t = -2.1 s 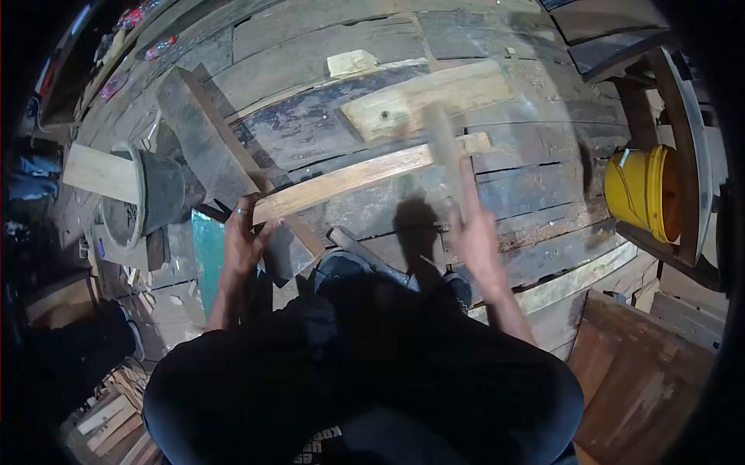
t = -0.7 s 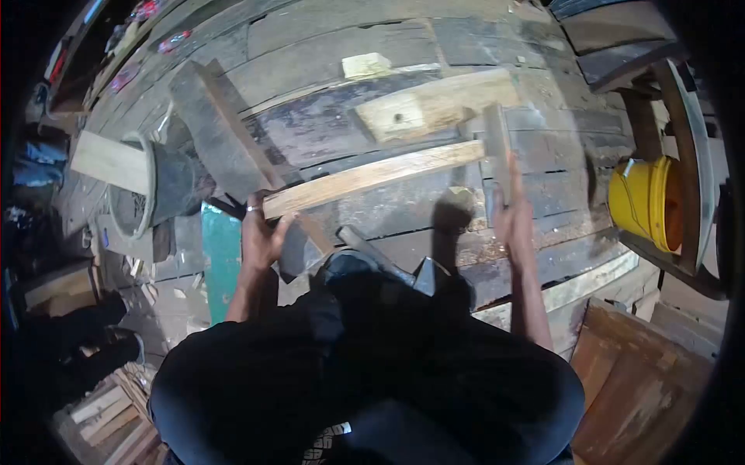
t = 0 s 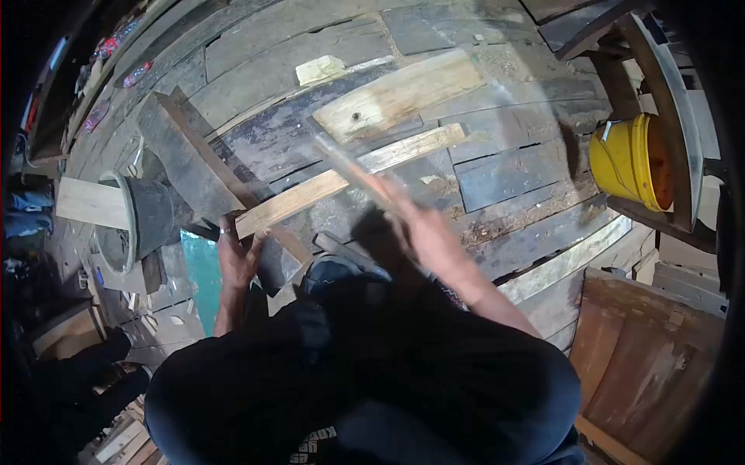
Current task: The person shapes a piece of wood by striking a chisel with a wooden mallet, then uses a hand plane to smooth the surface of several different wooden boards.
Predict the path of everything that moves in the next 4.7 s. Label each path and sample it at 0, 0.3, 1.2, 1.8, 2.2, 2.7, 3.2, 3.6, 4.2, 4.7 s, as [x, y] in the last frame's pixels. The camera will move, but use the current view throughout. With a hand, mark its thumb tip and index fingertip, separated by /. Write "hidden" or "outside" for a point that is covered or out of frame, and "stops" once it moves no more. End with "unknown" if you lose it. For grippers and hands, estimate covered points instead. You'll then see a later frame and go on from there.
long pale wooden slat: [349, 173] [349, 173] [349, 175] [350, 173] [341, 173] [339, 174] [349, 170] [354, 165] [355, 159] [354, 156]
wooden sanding block: [361, 177] [448, 144] [476, 137] [387, 170] [488, 159] [475, 178] [485, 167] [489, 166] [426, 162] [398, 174]
left hand: [266, 230]/[241, 215] [268, 227]/[243, 214] [267, 230]/[243, 215] [266, 230]/[241, 214] [262, 229]/[234, 209] [277, 235]/[235, 196] [285, 225]/[244, 191] [288, 222]/[247, 184] [279, 207]/[235, 180] [271, 205]/[235, 185]
right hand: [396, 220]/[390, 174] [450, 181]/[465, 138] [472, 172]/[489, 137] [411, 213]/[415, 172] [492, 186]/[487, 177] [489, 195]/[472, 194] [487, 205]/[501, 174] [490, 203]/[502, 165] [448, 229]/[453, 173] [435, 234]/[439, 179]

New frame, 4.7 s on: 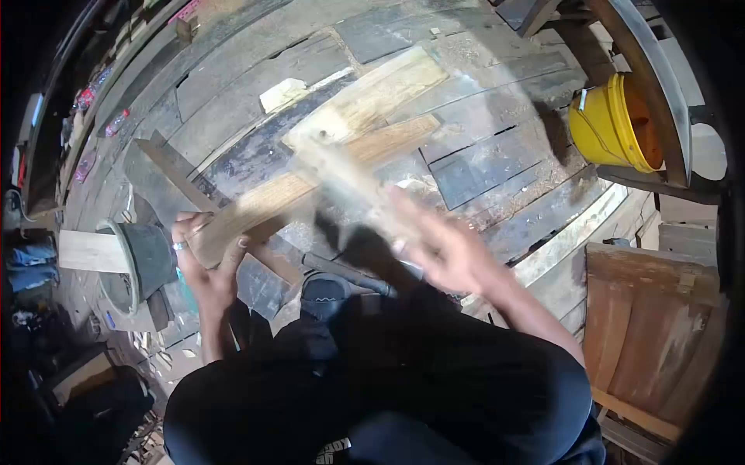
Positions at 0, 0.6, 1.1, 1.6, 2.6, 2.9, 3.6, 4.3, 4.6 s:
long pale wooden slat: [314, 177] [304, 183] [308, 200] [344, 181] [372, 185] [368, 188] [371, 185] stops
wooden sanding block: [353, 188] [458, 183] [449, 157] [458, 135] [439, 119] [390, 174] [407, 152] [428, 145] [374, 206]
left hand: [244, 236]/[208, 223] [238, 242]/[212, 226] [272, 251]/[234, 221] [283, 248]/[261, 230] [313, 249]/[305, 223] [315, 247]/[305, 223] [316, 246]/[306, 224] [315, 246]/[301, 228] [316, 247]/[302, 231]
right hand: [403, 241]/[392, 186] [463, 210]/[476, 182] [451, 194]/[466, 155] [458, 171]/[463, 154] [451, 162]/[451, 128] [416, 208]/[415, 173] [419, 196]/[426, 151] [446, 189]/[451, 154] [413, 238]/[398, 202]

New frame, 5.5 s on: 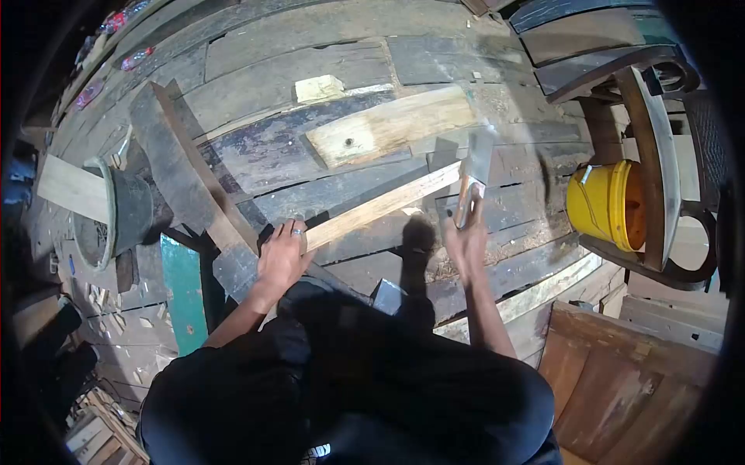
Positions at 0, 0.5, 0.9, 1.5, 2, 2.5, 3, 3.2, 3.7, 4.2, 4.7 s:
wooden sanding block: [474, 174] [367, 219] [368, 224] [358, 219] [355, 226] [364, 219] [381, 212] [466, 174] [467, 174] [463, 183] [459, 176]
right hand: [453, 218]/[483, 184] [396, 271]/[387, 231] [390, 275]/[385, 238] [388, 269]/[386, 234] [387, 271]/[385, 234] [395, 266]/[389, 230] [401, 257]/[403, 224] [451, 219]/[472, 190] [452, 213]/[473, 190] [446, 225]/[468, 200] [450, 226]/[467, 190]

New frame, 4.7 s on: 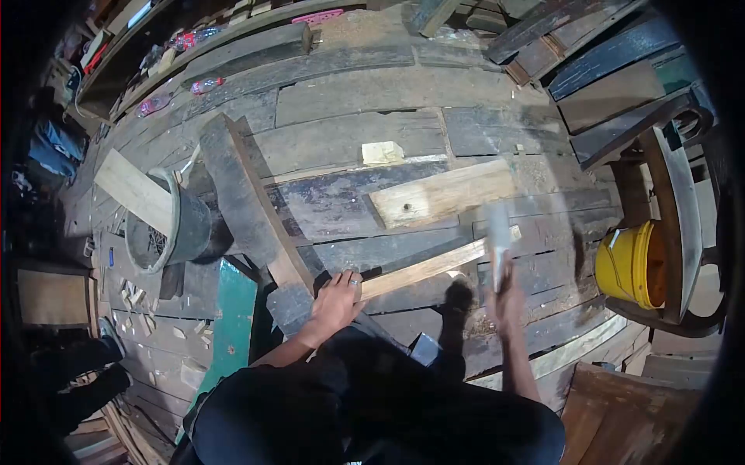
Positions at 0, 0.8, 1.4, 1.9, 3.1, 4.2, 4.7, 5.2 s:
wooden sanding block: [499, 244] [502, 253] [457, 265] [470, 255] [424, 280] [498, 252] stops
right hand: [488, 289]/[505, 257] [483, 291]/[504, 266] [454, 313]/[467, 276] [463, 296]/[480, 261] [439, 316]/[448, 287] [487, 298]/[503, 264] [476, 296]/[496, 263] [479, 297]/[502, 265]

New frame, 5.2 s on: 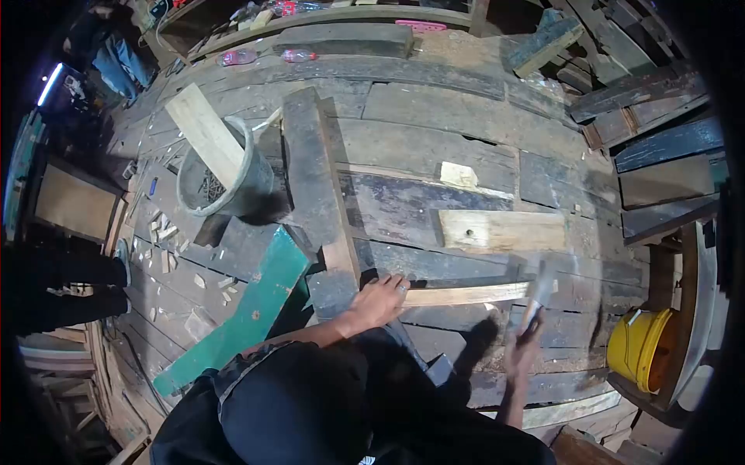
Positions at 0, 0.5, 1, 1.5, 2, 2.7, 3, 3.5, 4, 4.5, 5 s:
long pale wooden slat: [461, 295] [462, 293] [468, 292] [485, 278] [479, 272] [471, 275] [469, 274] [469, 274] [479, 283] [477, 282] [485, 278]
wooden sanding block: [536, 299] [524, 293] [547, 296] [550, 290] [540, 290] [549, 298] [553, 295] [552, 300] [545, 297] [548, 300] [559, 302]
left hand: [404, 308]/[403, 286] [402, 307]/[402, 285] [403, 306]/[403, 285] [414, 282]/[416, 263] [414, 279]/[416, 259] [408, 279]/[412, 257] [392, 277]/[399, 256] [387, 277]/[394, 257] [408, 292]/[413, 271] [404, 292]/[408, 270] [404, 282]/[410, 261]
right hand: [506, 334]/[536, 312] [495, 331]/[521, 307] [517, 328]/[541, 309] [523, 324]/[551, 302] [511, 326]/[538, 303] [541, 322]/[541, 313] [540, 318]/[566, 303] [519, 324]/[542, 306] [515, 323]/[541, 305] [514, 324]/[540, 305] [529, 321]/[554, 306]

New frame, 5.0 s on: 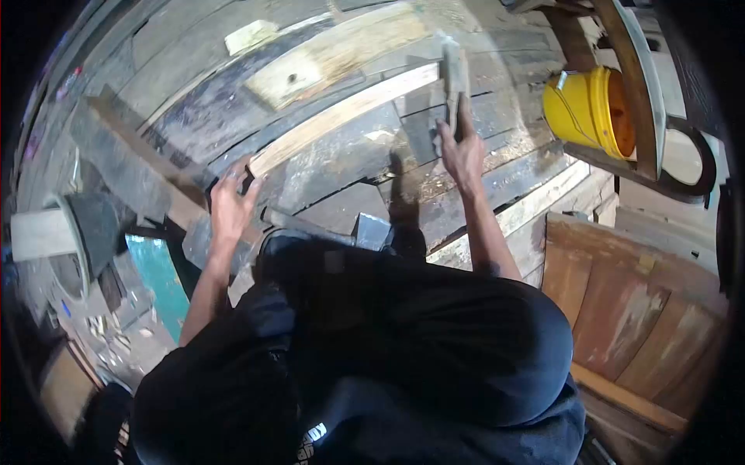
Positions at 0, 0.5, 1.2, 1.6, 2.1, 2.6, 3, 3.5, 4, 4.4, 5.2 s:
long pale wooden slat: [346, 110] [347, 107] [366, 99] [353, 102] [402, 100] [408, 70] outside [368, 101] [367, 115] [381, 128] [453, 113]
wooden sanding block: [455, 88] [457, 85] [335, 154] [512, 100] [479, 105] [459, 145] [488, 141] [478, 127] [426, 114] [396, 139] [503, 130]
left hand: [259, 178]/[249, 154] [258, 178]/[248, 156] [272, 171]/[271, 143] [264, 172]/[258, 146] [334, 96]/[354, 54] [414, 67]/[399, 37] unknown
right hand: [430, 127]/[452, 96] [435, 126]/[454, 94] [370, 190]/[363, 149] [492, 122]/[512, 108] [492, 144]/[505, 109] [461, 182]/[480, 156] [480, 169]/[496, 152] [471, 155]/[487, 140] [427, 161]/[439, 126] [408, 193]/[411, 156] [490, 147]/[504, 136]

